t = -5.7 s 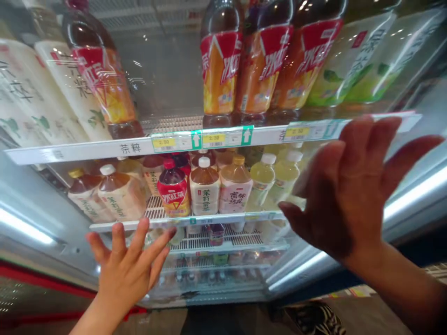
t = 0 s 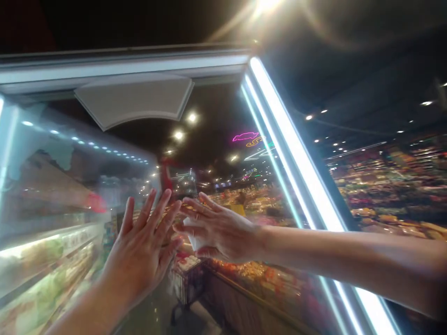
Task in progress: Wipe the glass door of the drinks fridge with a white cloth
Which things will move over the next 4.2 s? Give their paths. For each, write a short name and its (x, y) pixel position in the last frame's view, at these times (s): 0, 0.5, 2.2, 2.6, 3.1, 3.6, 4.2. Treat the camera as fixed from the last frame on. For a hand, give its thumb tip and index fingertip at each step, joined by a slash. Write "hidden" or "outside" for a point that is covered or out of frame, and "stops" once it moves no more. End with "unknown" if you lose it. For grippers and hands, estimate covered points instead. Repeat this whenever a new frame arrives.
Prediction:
glass fridge door: (168, 242) (183, 236) (171, 260) stops
white cloth: (194, 234) (210, 196) hidden hidden hidden hidden hidden
left hand: (178, 240)/(179, 201) (199, 210)/(205, 174) (54, 196)/(49, 165) (166, 173)/(162, 150) (206, 172)/(198, 148) (136, 180)/(130, 157) (39, 218)/(42, 191)
right hand: (192, 239)/(172, 211) (214, 202)/(194, 194) (102, 196)/(104, 160) (206, 171)/(203, 139) (232, 205)/(212, 165) (176, 161)/(180, 131) (67, 277)/(70, 218)

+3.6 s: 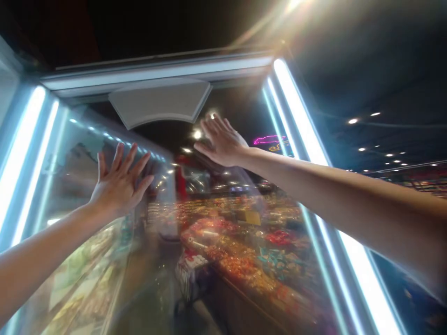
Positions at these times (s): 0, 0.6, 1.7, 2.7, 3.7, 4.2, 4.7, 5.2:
white cloth: hidden hidden (239, 221) (234, 242) (120, 260) (154, 311) (252, 293) (253, 297)
left hand: (150, 175)/(147, 154) (76, 197)/(79, 176) (185, 247)/(183, 217) (165, 288)/(162, 253) (61, 333)/(57, 296) outside/(96, 303) outside/(195, 315) outside/(230, 312)
right hand: (186, 161)/(194, 132) (92, 246)/(97, 201) (212, 246)/(227, 207) (199, 295)/(210, 241) outside/(79, 268) outside/(139, 302) outside/(237, 291) outside/(289, 289)

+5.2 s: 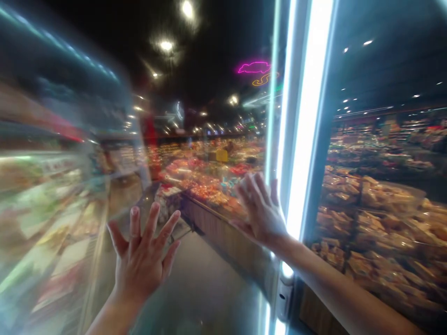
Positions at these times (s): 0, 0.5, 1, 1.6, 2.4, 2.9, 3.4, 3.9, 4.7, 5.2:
white cloth: (201, 202) (202, 205) (92, 198) outside hidden hidden hidden hidden hidden hidden
left hand: (177, 239)/(176, 214) (141, 248)/(136, 224) (53, 268)/(28, 244) outside outside (92, 171)/(54, 126) (162, 163)/(153, 120) (122, 173)/(106, 130) outside outside
right hand: (222, 222)/(233, 191) (192, 247)/(184, 212) (89, 251)/(64, 206) outside (11, 160)/outside (132, 188)/(89, 142) (204, 152)/(190, 96) (176, 190)/(145, 145) (53, 228)/outside outside

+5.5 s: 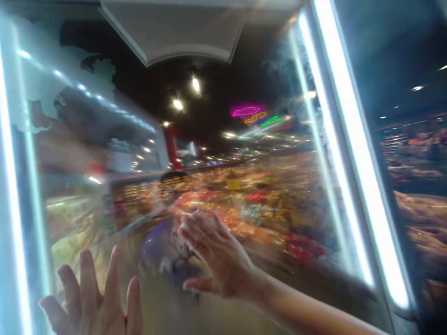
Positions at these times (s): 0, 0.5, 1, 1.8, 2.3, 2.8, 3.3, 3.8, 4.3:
white cloth: hidden (298, 247) (301, 245) (305, 241) (262, 311) (214, 274) (241, 288) (326, 250) hidden
left hand: (134, 281)/(117, 253) (223, 289)/(221, 256) (269, 289)/(270, 256) (247, 313)/(242, 288) outside/(185, 307) outside/(155, 305) (190, 327)/(173, 296) (254, 278)/(250, 246) (266, 239)/(263, 208)
right hand: (181, 302)/(176, 243) (271, 269)/(289, 234) (323, 268)/(343, 236) (287, 279)/(304, 244) (232, 317)/(246, 279) (187, 323)/(200, 283) (215, 307)/(225, 271) (296, 266)/(314, 235) (314, 220)/(337, 187)

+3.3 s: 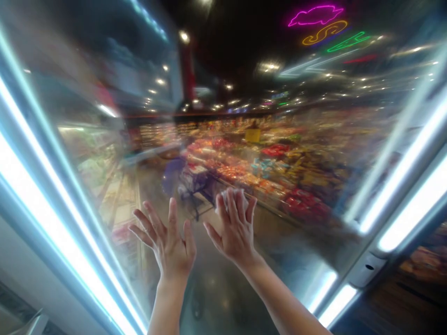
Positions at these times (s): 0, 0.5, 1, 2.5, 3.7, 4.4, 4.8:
white cloth: (234, 205) (340, 190) hidden hidden hidden hidden hidden
left hand: (186, 222)/(172, 200) (249, 201)/(256, 172) (276, 170)/(291, 129) (172, 87)/(168, 7) (135, 50)/outside outside unknown
right hand: (208, 214)/(223, 190) (294, 200)/(337, 173) (345, 160)/(422, 115) (200, 111)/(189, 23) (177, 41)/outside outside (422, 2)/outside

